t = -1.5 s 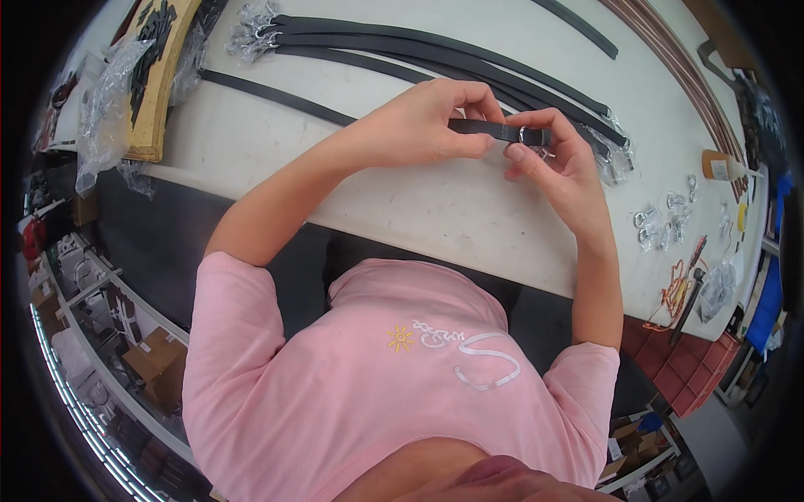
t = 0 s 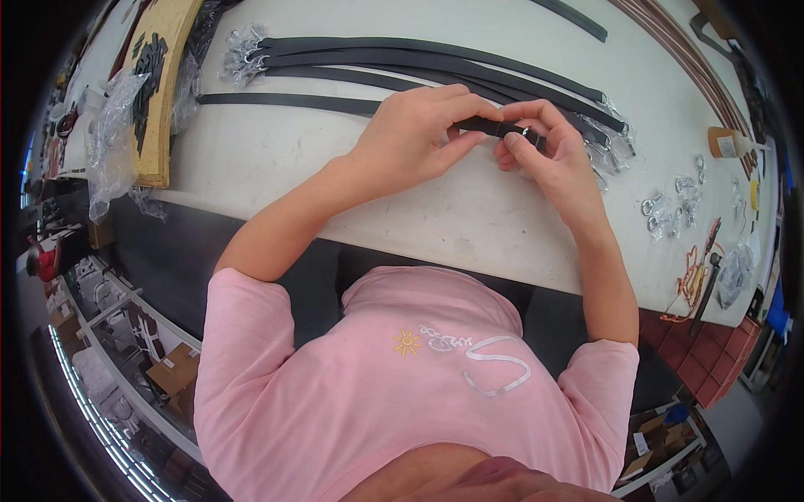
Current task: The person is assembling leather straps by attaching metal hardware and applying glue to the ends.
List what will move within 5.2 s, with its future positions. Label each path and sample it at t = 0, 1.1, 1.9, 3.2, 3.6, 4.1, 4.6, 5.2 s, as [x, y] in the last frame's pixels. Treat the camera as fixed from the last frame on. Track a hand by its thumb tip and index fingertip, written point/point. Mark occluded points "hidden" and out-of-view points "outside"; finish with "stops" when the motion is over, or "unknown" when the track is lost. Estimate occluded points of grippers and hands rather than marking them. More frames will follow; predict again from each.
black leather strap: [364, 108] [360, 94] [361, 102] [359, 102] [360, 102] [357, 96] [360, 98] [350, 94]
plastic-wrapped metal clasp: [528, 138] [523, 150] [529, 143] [524, 149] [525, 149] [517, 158] stops
left hand: [474, 138]/[491, 116] [488, 143]/[493, 145] [489, 152]/[489, 149] [487, 158]/[491, 154] [487, 156]/[489, 157] [483, 153]/[486, 154] [489, 157]/[495, 157] [482, 154]/[487, 157]
right hand: [508, 132]/[505, 124] [503, 144]/[518, 142] [505, 143]/[507, 153] [504, 152]/[507, 159] [503, 152]/[512, 155] [496, 157]/[511, 153] [504, 152]/[514, 149] [499, 159]/[510, 158]

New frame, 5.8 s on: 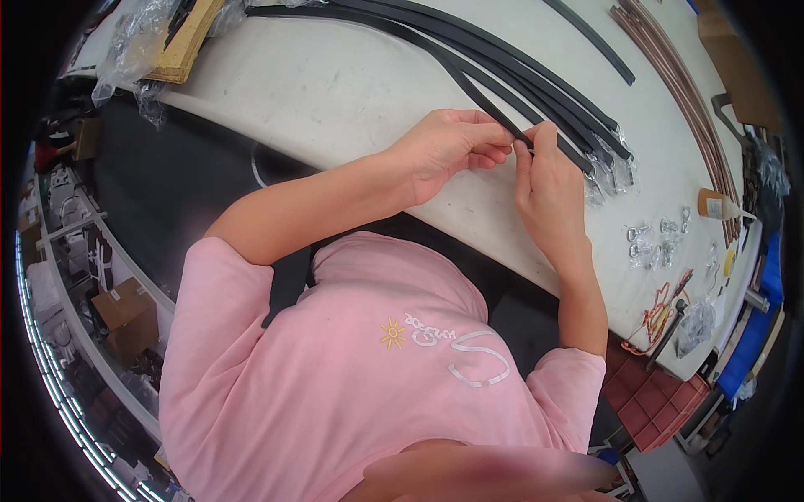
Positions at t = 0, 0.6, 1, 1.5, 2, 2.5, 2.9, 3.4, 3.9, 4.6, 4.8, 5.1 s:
black leather strap: [408, 36] [408, 46] [405, 36] [415, 55] [415, 66] [409, 75] [408, 73] [407, 76] [410, 73] stops
plastic-wrapped metal clasp: [539, 149] [539, 147] [546, 147] [555, 146] [556, 150] [528, 155] [537, 161] [538, 162] [539, 166] stops
left hand: [509, 132]/[512, 137] [509, 136]/[511, 142] [507, 135]/[508, 139] [503, 162]/[507, 151] [511, 122]/[523, 108] [505, 153]/[530, 125] [509, 161]/[543, 130] [495, 142]/[507, 121] [502, 139]/[515, 122] stops
right hand: [518, 146]/[530, 144] [522, 144]/[531, 145] [517, 147]/[528, 145] [533, 139]/[530, 150] [578, 116]/[544, 105] [536, 147]/[522, 122] [543, 149]/[528, 136] [523, 139]/[512, 142] [526, 133]/[514, 140] stops

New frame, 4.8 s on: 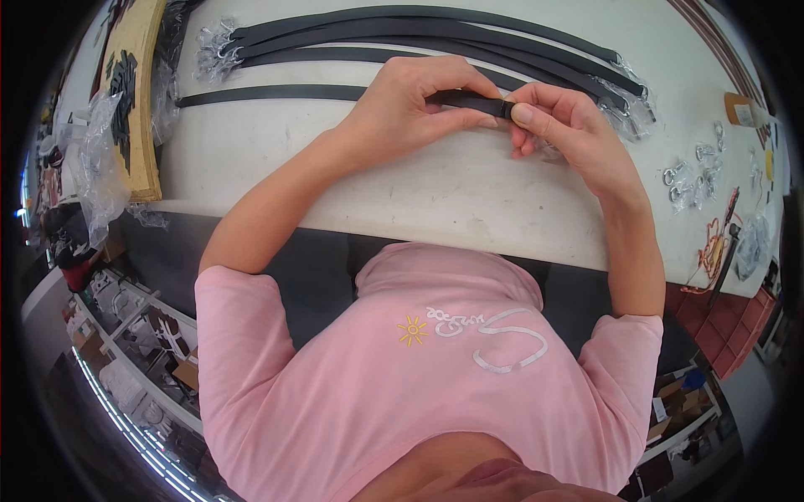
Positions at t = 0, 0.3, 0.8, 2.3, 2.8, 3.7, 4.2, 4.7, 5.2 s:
black leather strap: [349, 93] [351, 93] [352, 94] [351, 95] [351, 90] [348, 99] [352, 100] [352, 90] [322, 95]
plastic-wrapped metal clasp: [544, 147] [545, 148] [544, 149] [550, 146] [561, 126] [562, 124] [563, 125] [562, 127] [554, 121]
left hand: [483, 122]/[491, 98] [483, 122]/[489, 98] [483, 123]/[488, 100] [481, 121]/[489, 99] [475, 115]/[488, 108] [479, 121]/[497, 102] [481, 118]/[500, 106] [484, 116]/[498, 104] [500, 108]/[495, 115]
right hand: [514, 111]/[501, 117] [510, 109]/[502, 119] [508, 112]/[502, 122] [520, 114]/[510, 108] [526, 120]/[537, 117] [534, 131]/[543, 125] [534, 133]/[544, 124] [531, 121]/[541, 114] [524, 108]/[532, 109]

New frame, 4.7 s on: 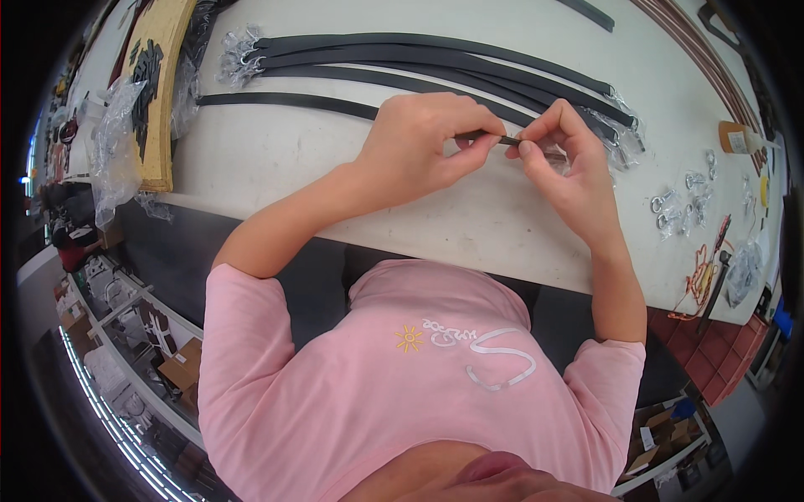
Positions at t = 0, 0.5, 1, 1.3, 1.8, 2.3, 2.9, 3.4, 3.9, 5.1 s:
black leather strap: [362, 110] [335, 112] [355, 115] [353, 114] [365, 110] [368, 109] [368, 103] [365, 108] [362, 111] [374, 124]
plastic-wrapped metal clasp: [551, 154] [544, 149] [543, 146] [540, 144] [550, 137] [555, 176] [555, 176] [555, 176] [555, 176] [550, 158]
amber glue squeeze bottle: [737, 139] [737, 139] [737, 139] [737, 139] [737, 139] [737, 139] [741, 141] [714, 129] [690, 141] [695, 137]
left hand: [480, 142]/[493, 131] [495, 135]/[490, 142] [497, 115]/[490, 127] [497, 112]/[491, 118] [493, 152]/[498, 130] [487, 146]/[493, 127] [487, 145]/[493, 125] [487, 149]/[496, 126] [485, 153]/[496, 129] [495, 173]/[512, 148]
right hand: [523, 148]/[532, 142] [517, 136]/[525, 138] [515, 136]/[522, 138] [514, 136]/[520, 135] [523, 132]/[525, 132] [732, 142]/[750, 178] [726, 123]/[743, 147] [705, 119]/[722, 126] [709, 145]/[731, 155] [554, 172]/[545, 150]

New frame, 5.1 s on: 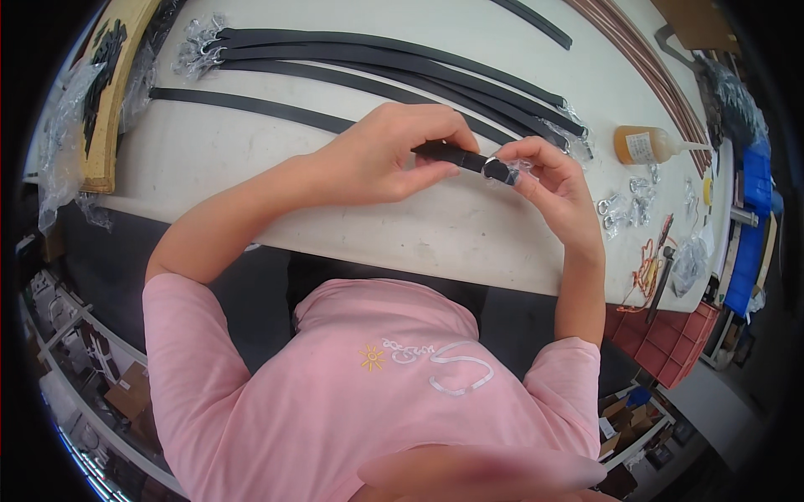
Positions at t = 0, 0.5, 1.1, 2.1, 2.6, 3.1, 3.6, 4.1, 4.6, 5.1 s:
black leather strap: [334, 124] [323, 125] [311, 124] [325, 112] [324, 111] [324, 111] [324, 111] [314, 110] [326, 121] [332, 122]
plastic-wrapped metal clasp: [506, 164] [486, 171] [484, 171] [489, 172] [487, 169] [488, 170] [486, 169] [491, 160] hidden hidden
left hand: [455, 178]/[472, 153] [456, 172]/[486, 142] [458, 174]/[484, 141] [444, 155]/[446, 130] [443, 152]/[441, 128] [447, 154]/[443, 130] [444, 152]/[439, 130] [433, 160]/[430, 138] [426, 160]/[446, 155] [436, 159]/[449, 171]
right hand: [510, 178]/[502, 157] [501, 151]/[479, 139] [491, 158]/[461, 144] [465, 143]/[456, 149] [466, 140]/[457, 146] [464, 140]/[456, 146] [462, 140]/[456, 146] [464, 159]/[469, 152] [473, 171]/[483, 153] [483, 171]/[496, 166]

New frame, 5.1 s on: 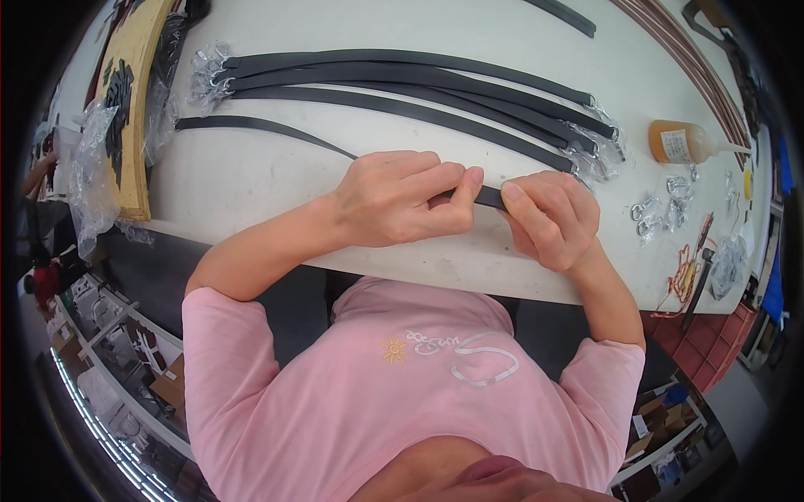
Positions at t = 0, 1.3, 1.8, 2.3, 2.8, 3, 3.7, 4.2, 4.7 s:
black leather strap: [342, 152] [336, 148] [339, 151] [337, 153] [312, 146] [301, 146] [298, 147] [311, 149] [336, 157]
plastic-wrapped metal clasp: hidden hidden hidden hidden [516, 166] [513, 171] [516, 174] [522, 171] [505, 185]
left hand: [452, 178]/[464, 192] [459, 178]/[474, 166] [460, 177]/[484, 176] [457, 172]/[480, 173] [464, 157]/[458, 164] [464, 153]/[455, 160] [467, 152]/[459, 158] [471, 162]/[469, 158] [474, 183]/[471, 175]
right hand: [502, 187]/[511, 187] [488, 175]/[500, 163] [501, 181]/[507, 175] [496, 180]/[505, 173] [486, 163]/[475, 160] [481, 170]/[474, 152] [486, 171]/[489, 146] [491, 163]/[492, 149] [540, 126]/[521, 133]

